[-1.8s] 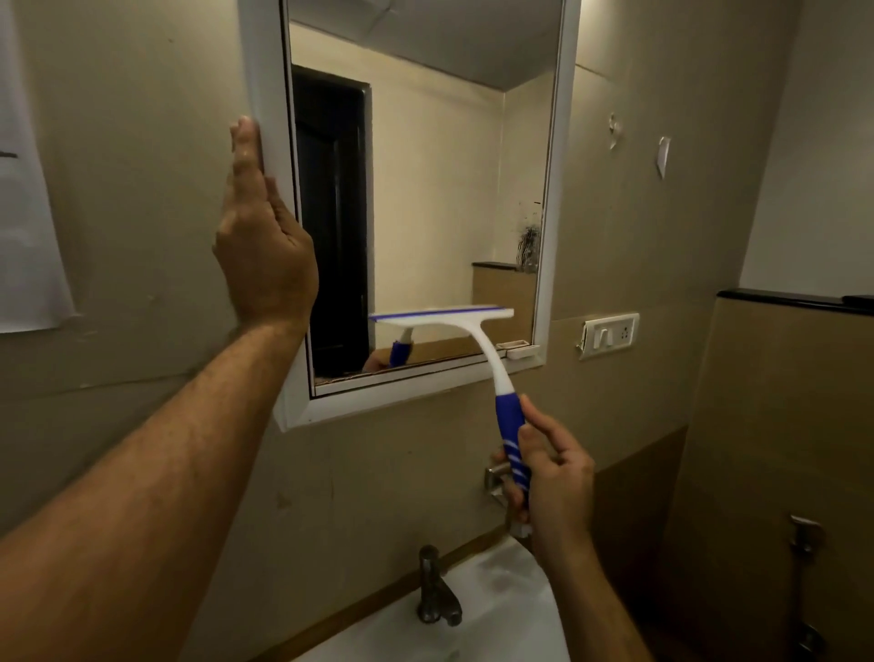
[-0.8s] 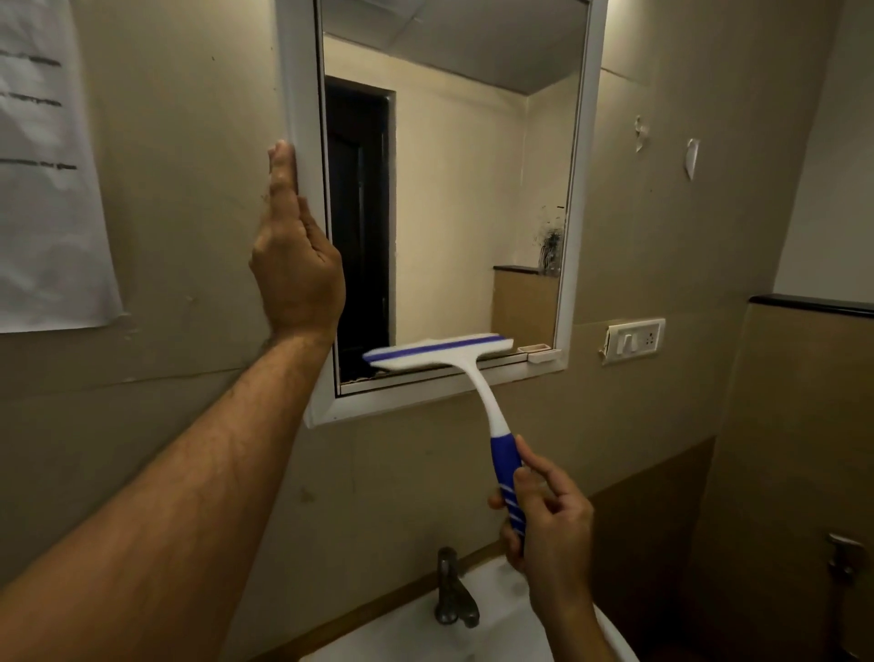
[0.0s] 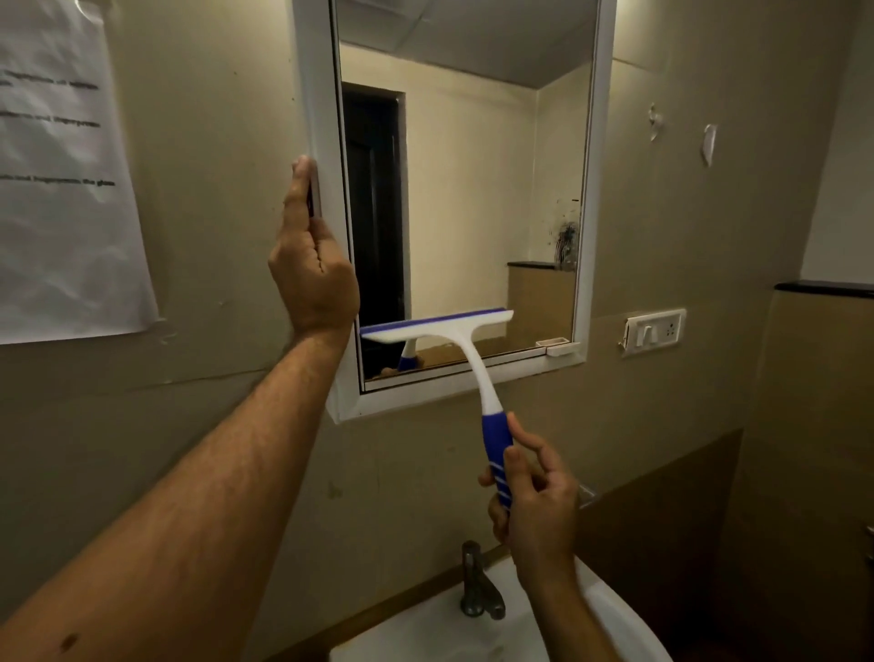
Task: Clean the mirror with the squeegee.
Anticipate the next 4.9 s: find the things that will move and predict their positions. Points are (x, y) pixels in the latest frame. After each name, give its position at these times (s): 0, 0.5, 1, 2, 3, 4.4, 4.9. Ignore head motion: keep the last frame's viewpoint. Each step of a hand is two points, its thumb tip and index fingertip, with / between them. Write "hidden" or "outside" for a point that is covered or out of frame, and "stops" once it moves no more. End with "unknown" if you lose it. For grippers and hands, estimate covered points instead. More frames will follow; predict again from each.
white and blue squeegee: (478, 369) (473, 366) (472, 363) (476, 341) (490, 354) (563, 334) (567, 291)
left hand: (312, 223)/(297, 167) (321, 199)/(305, 169) (323, 199)/(306, 169) (317, 216)/(298, 173) (320, 216)/(297, 177) (320, 217)/(301, 170) (317, 139)/(291, 85)
right hand: (507, 446)/(502, 421) (502, 449)/(499, 418) (496, 447)/(492, 419) (491, 415)/(491, 374) (496, 416)/(502, 385) (572, 384)/(579, 366) (570, 351)/(588, 321)

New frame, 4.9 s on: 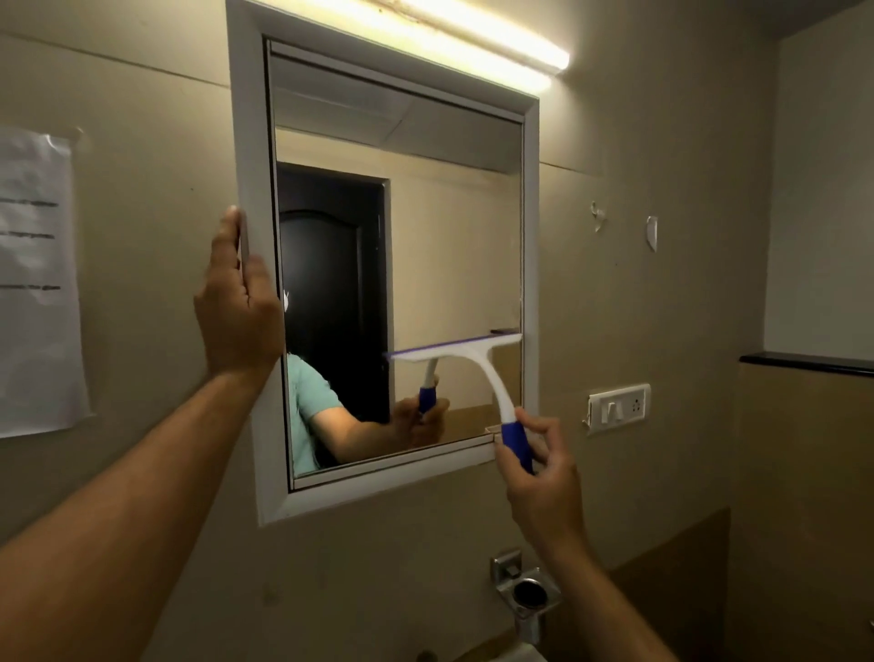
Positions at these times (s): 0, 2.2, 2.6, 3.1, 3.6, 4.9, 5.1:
white and blue squeegee: (496, 385) (512, 201) (515, 217) (514, 261) (516, 296) (505, 390) (507, 392)
left hand: (247, 252)/(227, 207) (444, 270)/(456, 292) (424, 286)/(435, 308) (247, 175)/(216, 130) (253, 177)/(221, 135) (249, 222)/(223, 179) (248, 223)/(222, 180)
right hand: (501, 446)/(516, 416) (521, 254)/(535, 217) (525, 273)/(542, 232) (525, 303)/(529, 255) (527, 340)/(530, 297) (513, 441)/(517, 397) (517, 441)/(519, 397)

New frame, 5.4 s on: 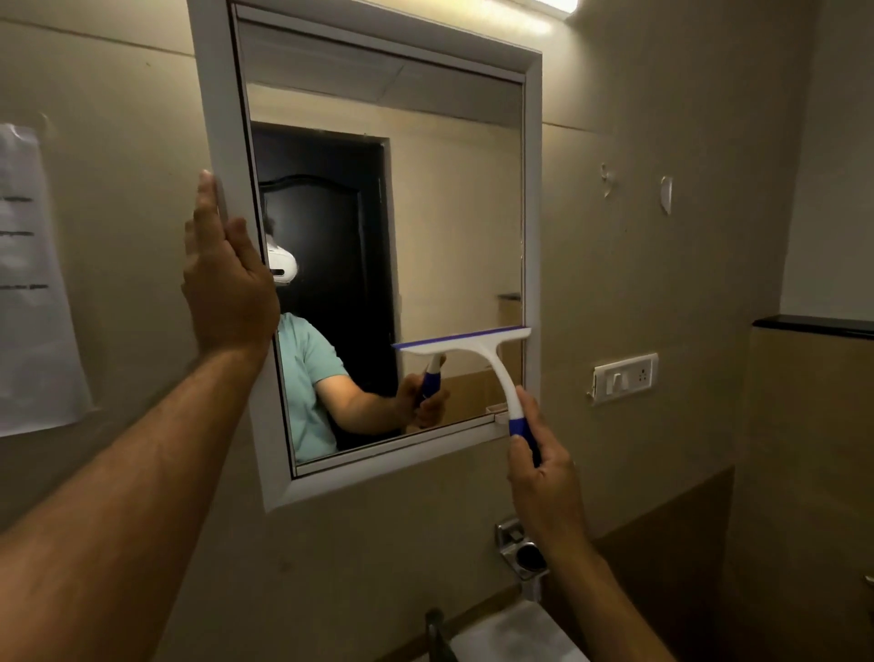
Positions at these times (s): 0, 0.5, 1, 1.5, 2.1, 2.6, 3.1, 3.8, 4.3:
white and blue squeegee: (507, 382) (504, 377) (504, 386) (513, 398) (506, 405) (508, 411) (498, 429) (443, 469) (430, 437)
left hand: (227, 218)/(196, 175) (235, 227)/(202, 185) (232, 237)/(202, 195) (229, 239)/(201, 196) (229, 244)/(202, 201) (227, 246)/(202, 204) (228, 250)/(202, 207) (227, 252)/(201, 209) (224, 253)/(199, 214)
right hand: (514, 431)/(519, 386) (510, 427)/(515, 382) (512, 435)/(516, 390) (522, 448)/(528, 404) (515, 459)/(518, 414) (516, 464)/(520, 420) (508, 486)/(514, 440) (454, 532)/(459, 478) (434, 508)/(445, 451)

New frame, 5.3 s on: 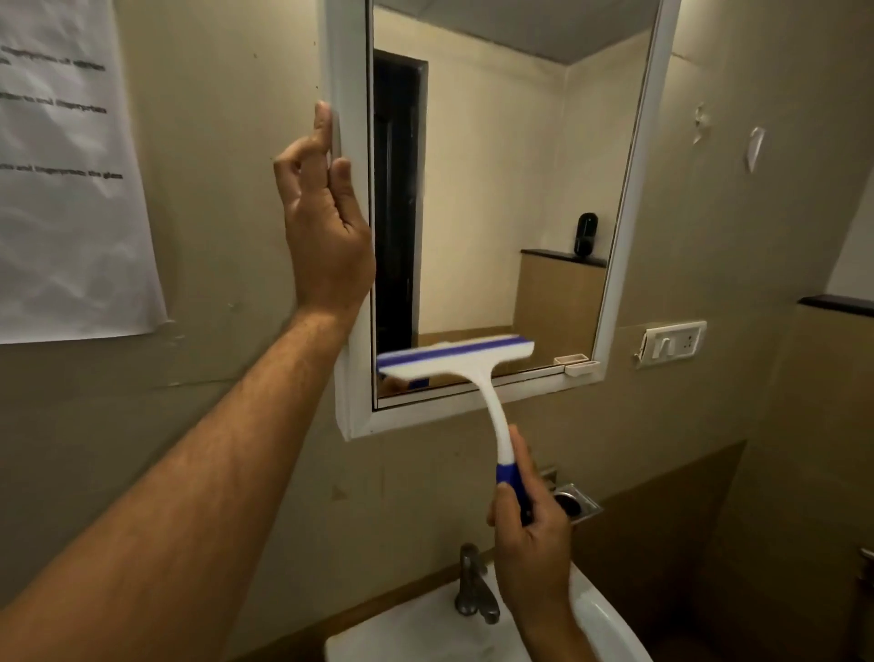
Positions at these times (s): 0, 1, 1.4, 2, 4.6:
white and blue squeegee: (496, 412) (505, 384) (518, 366) (599, 297) (637, 123)
left hand: (330, 160)/(301, 114) (356, 170)/(313, 128) (350, 176)/(308, 133) (353, 171)/(321, 128) (341, 78)/(300, 5)
right hand: (497, 485)/(512, 431) (507, 456)/(525, 404) (518, 432)/(536, 381) (597, 350)/(614, 309) (641, 179)/(652, 167)

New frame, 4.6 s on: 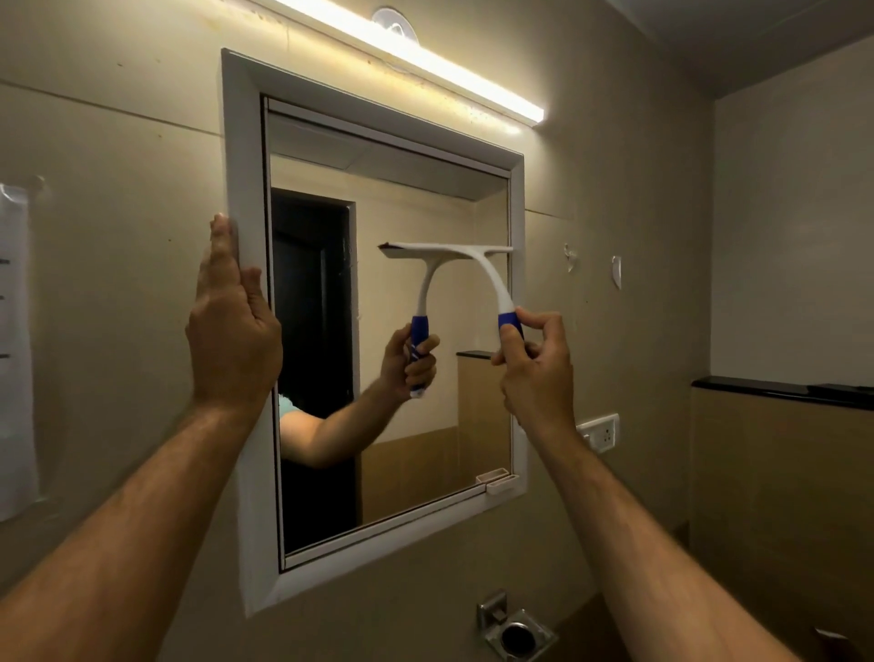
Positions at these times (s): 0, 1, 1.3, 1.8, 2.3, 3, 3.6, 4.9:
white and blue squeegee: (497, 283) (501, 407) (504, 425) (506, 447) (510, 444) (502, 520) (476, 513) (429, 305)
left hand: (240, 266)/(204, 215) (246, 317)/(216, 269) (250, 355)/(220, 307) (250, 369)/(220, 322) (248, 371)/(220, 326) (243, 382)/(218, 332) (247, 390)/(224, 338) (248, 390)/(216, 328)
right hand: (508, 324)/(515, 313) (511, 458)/(518, 447) (512, 474)/(522, 464) (519, 496)/(525, 488) (521, 488)/(529, 479) (513, 571)/(519, 562) (489, 570)/(496, 559) (433, 359)/(451, 342)

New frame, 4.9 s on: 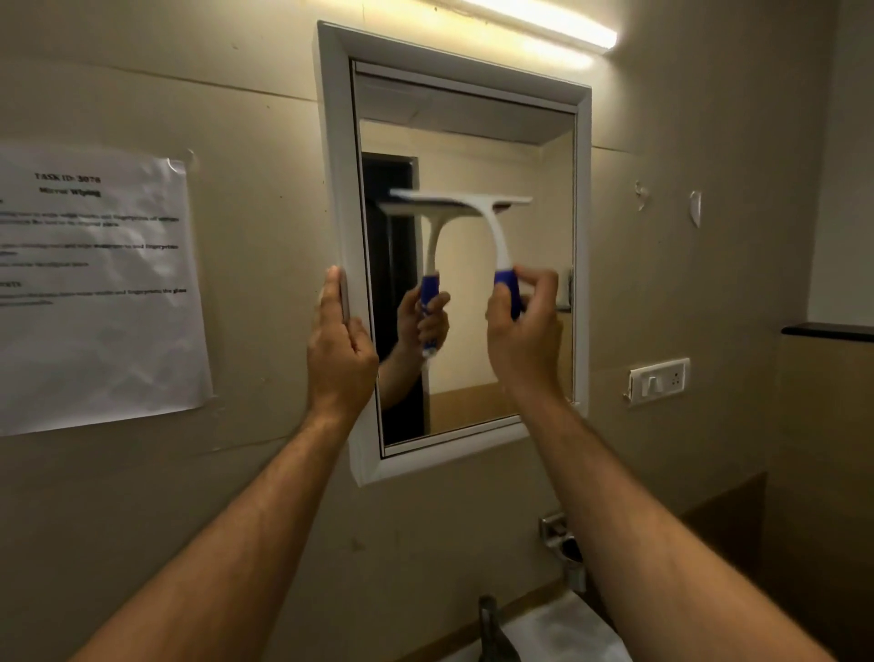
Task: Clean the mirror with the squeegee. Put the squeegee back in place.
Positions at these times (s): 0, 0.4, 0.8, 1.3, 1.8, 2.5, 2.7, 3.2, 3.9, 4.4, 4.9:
white and blue squeegee: (498, 239) (485, 270) (495, 270) (477, 376) (477, 404) (479, 504) (439, 651) outside outside outside outside
left hand: (352, 314)/(327, 265) (352, 312)/(325, 254) (355, 314)/(327, 258) (353, 320)/(332, 270) (353, 327)/(332, 283) (340, 481)/(324, 424) (278, 653)/(261, 580) outside outside outside outside
right hand: (502, 285)/(518, 271) (490, 318)/(505, 301) (496, 321)/(511, 305) (481, 430)/(491, 415) (482, 458)/(493, 442) (470, 573)/(498, 538) outside outside outside outside outside

